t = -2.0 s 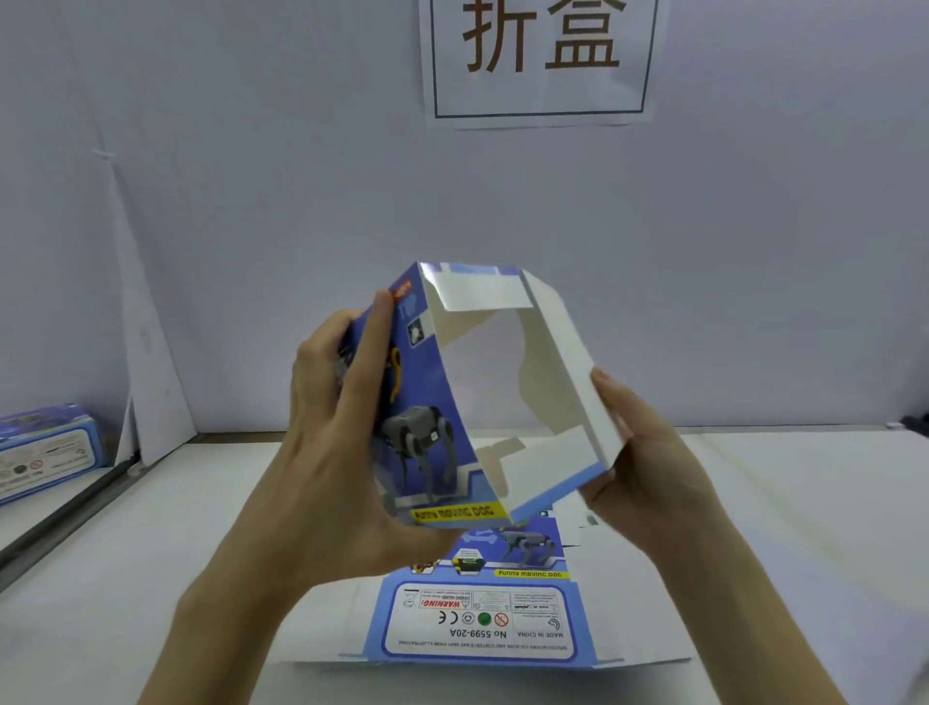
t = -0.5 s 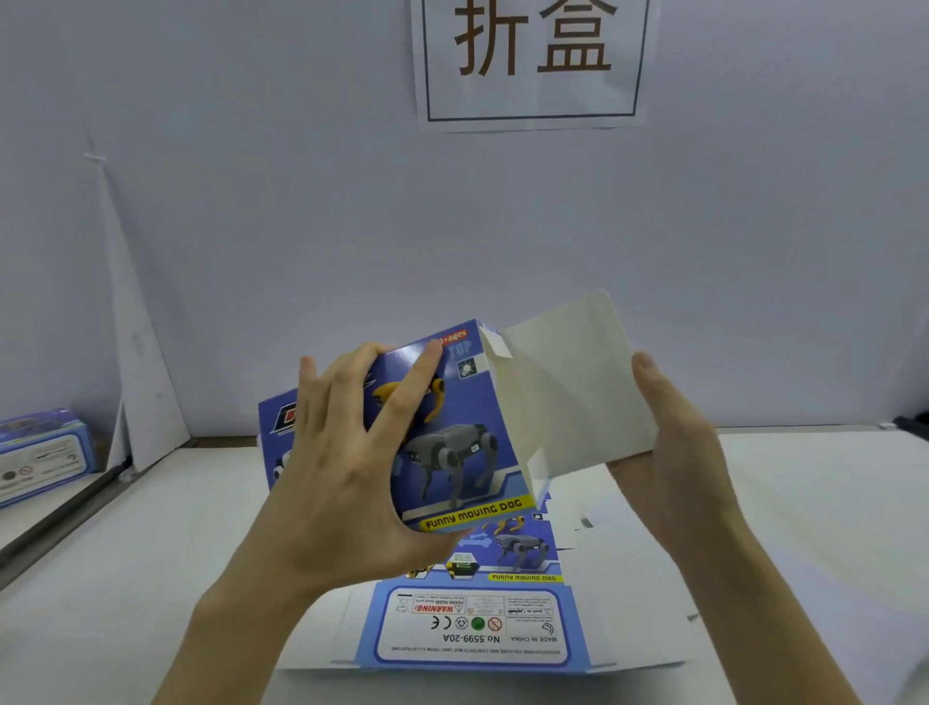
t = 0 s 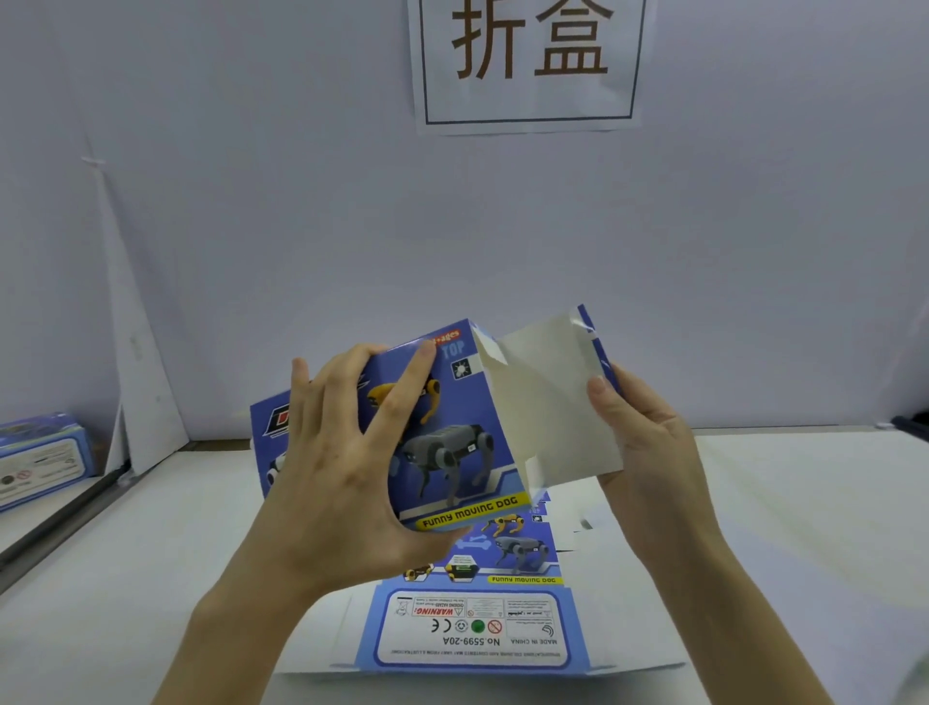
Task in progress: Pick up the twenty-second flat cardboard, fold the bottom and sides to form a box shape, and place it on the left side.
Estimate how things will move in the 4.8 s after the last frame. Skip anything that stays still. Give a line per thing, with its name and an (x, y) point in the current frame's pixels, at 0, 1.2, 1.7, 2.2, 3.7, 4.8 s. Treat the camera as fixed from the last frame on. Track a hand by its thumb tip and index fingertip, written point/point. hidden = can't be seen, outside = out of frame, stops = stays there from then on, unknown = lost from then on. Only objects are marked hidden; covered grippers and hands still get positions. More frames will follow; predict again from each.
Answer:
blue robot dog toy box: (424, 433) (400, 448) (388, 430) (427, 365) (400, 436) (489, 541)
left hand: (477, 526)/(425, 353) (506, 522)/(435, 344) (484, 502)/(429, 345) (425, 412)/(369, 365) (452, 489)/(391, 343) (441, 568)/(448, 421)
right hand: (591, 378)/(569, 357) (480, 453)/(487, 340) (479, 440)/(503, 335) (530, 435)/(554, 343) (510, 397)/(490, 376) (521, 460)/(496, 462)

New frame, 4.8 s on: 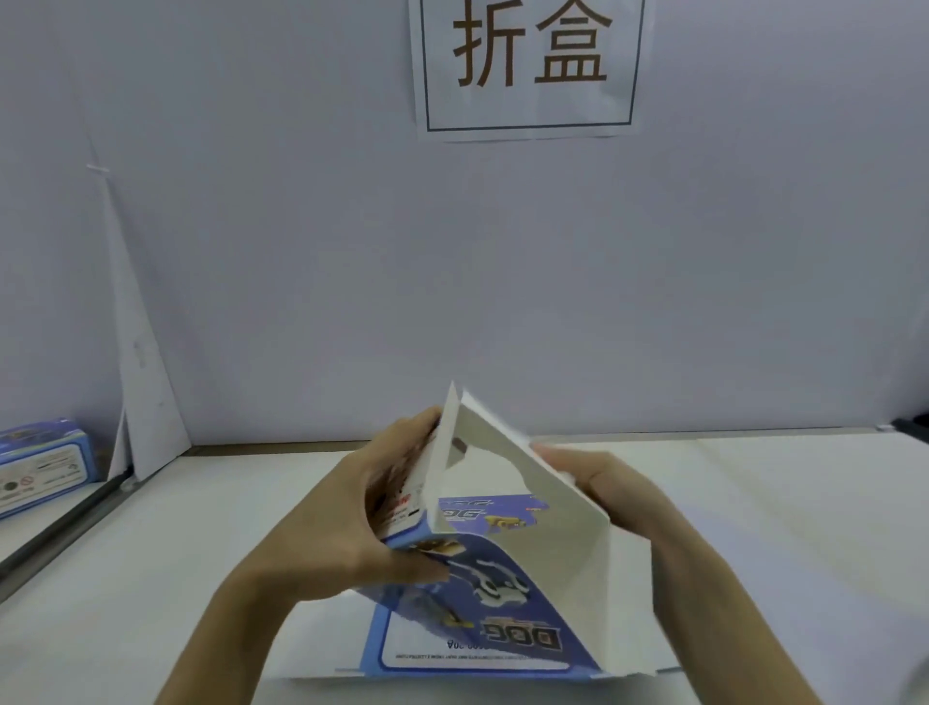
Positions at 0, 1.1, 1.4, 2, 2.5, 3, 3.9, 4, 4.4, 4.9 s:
blue robot dog toy box: (493, 545) (451, 572) (442, 542) (458, 436) (454, 435) (429, 415) hidden hidden hidden hidden
blue robot dog toy box: (472, 657) (472, 657) (472, 657) (472, 657) (472, 657) (472, 657) (472, 657) (475, 585) (411, 455) (470, 427)
left hand: (446, 572)/(452, 426) (422, 571)/(465, 451) (420, 520)/(441, 461) (442, 430)/(441, 415) (434, 426)/(433, 413) (403, 433)/(414, 434) (494, 645)/(499, 563) (488, 651)/(503, 576) (404, 464)/(411, 446) (384, 400)/(354, 339)
right hand: (524, 464)/(499, 466) (569, 415)/(565, 382) (602, 366)/(607, 340) (491, 451)/(510, 378) (493, 452)/(513, 376) (504, 438)/(496, 393) (479, 513)/(464, 507) (487, 509)/(473, 503) (635, 367)/(645, 312) (552, 399)/(559, 371)

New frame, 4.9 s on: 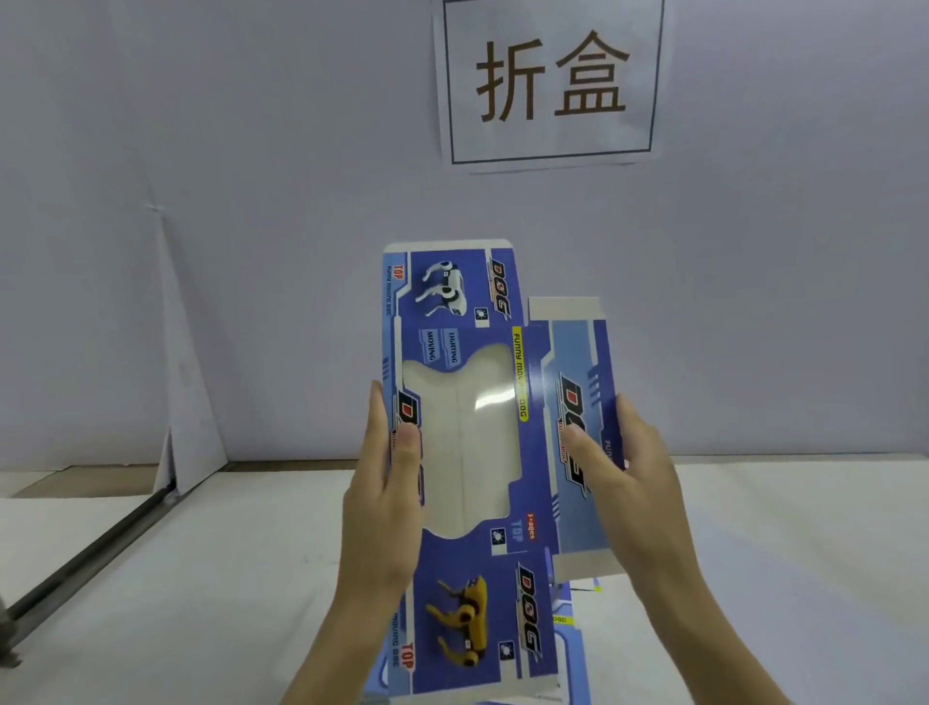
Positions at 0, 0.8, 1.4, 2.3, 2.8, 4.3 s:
blue robot dog toy box: (491, 458) (500, 481) (497, 477) (472, 425) (482, 405) (536, 422)
left hand: (411, 425)/(383, 367) (457, 461)/(431, 444) (446, 495)/(424, 443) (395, 416)/(410, 399) (473, 522)/(418, 414) (506, 504)/(440, 373)
right hand: (572, 426)/(580, 397) (544, 461)/(530, 459) (567, 450)/(542, 451) (552, 425)/(608, 355) (650, 391)/(606, 362) (621, 438)/(611, 466)

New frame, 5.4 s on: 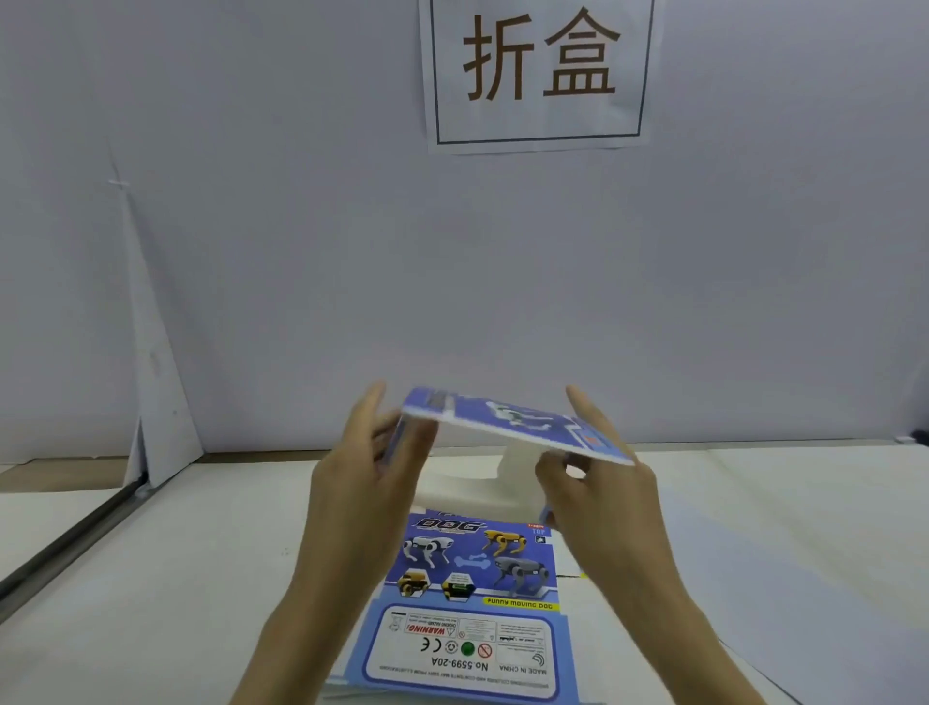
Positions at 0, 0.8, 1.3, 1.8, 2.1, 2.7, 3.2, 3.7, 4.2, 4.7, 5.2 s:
blue robot dog toy box: (493, 451) (475, 437) (464, 444) (451, 450) (421, 465) (407, 466) (409, 473) (390, 456) (439, 377) (511, 408) (496, 434)
left hand: (434, 411)/(416, 402) (525, 545)/(423, 335) (520, 541)/(416, 328) (531, 542)/(440, 354) (512, 542)/(439, 366) (531, 521)/(441, 364) (527, 530)/(454, 366) (497, 495)/(411, 353) (482, 436)/(456, 404) (479, 530)/(432, 419) (441, 513)/(408, 405)
right hand: (550, 458)/(536, 418) (624, 371)/(622, 363) (610, 402)/(602, 383) (638, 378)/(623, 346) (571, 395)/(546, 377) (533, 414)/(504, 367) (478, 462)/(485, 361) (464, 463)/(474, 373) (457, 486)/(499, 399) (624, 393)/(575, 397) (583, 408)/(558, 408)

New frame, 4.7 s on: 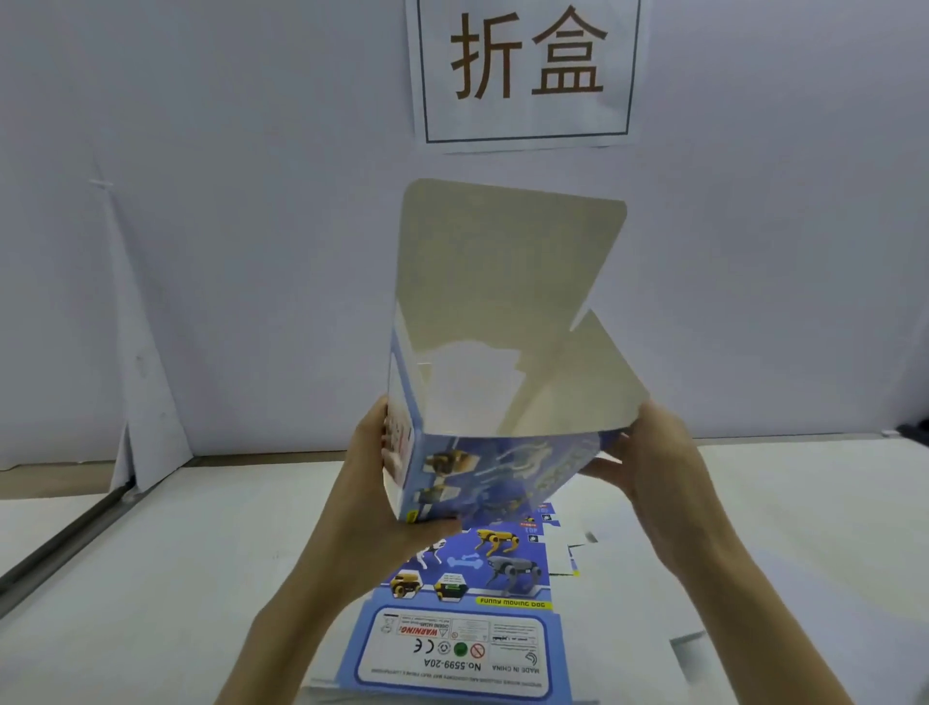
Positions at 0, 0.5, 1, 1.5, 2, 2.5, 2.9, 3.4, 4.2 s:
blue robot dog toy box: (501, 407) (486, 433) (484, 412) (488, 428) (469, 444) (480, 468) (489, 461) (457, 418) (449, 416)
left hand: (470, 529)/(422, 419) (432, 513)/(398, 405) (394, 397)/(403, 394) (416, 431)/(397, 365) (459, 523)/(387, 374) (503, 552)/(453, 386) (497, 553)/(439, 396) (415, 422)/(362, 376) (374, 491)/(382, 426)
right hand: (613, 390)/(564, 396) (572, 406)/(548, 407) (588, 405)/(564, 408) (568, 426)/(547, 413) (630, 370)/(620, 345) (558, 426)/(541, 434) (628, 387)/(625, 343) (484, 495)/(512, 389) (477, 470)/(469, 433)

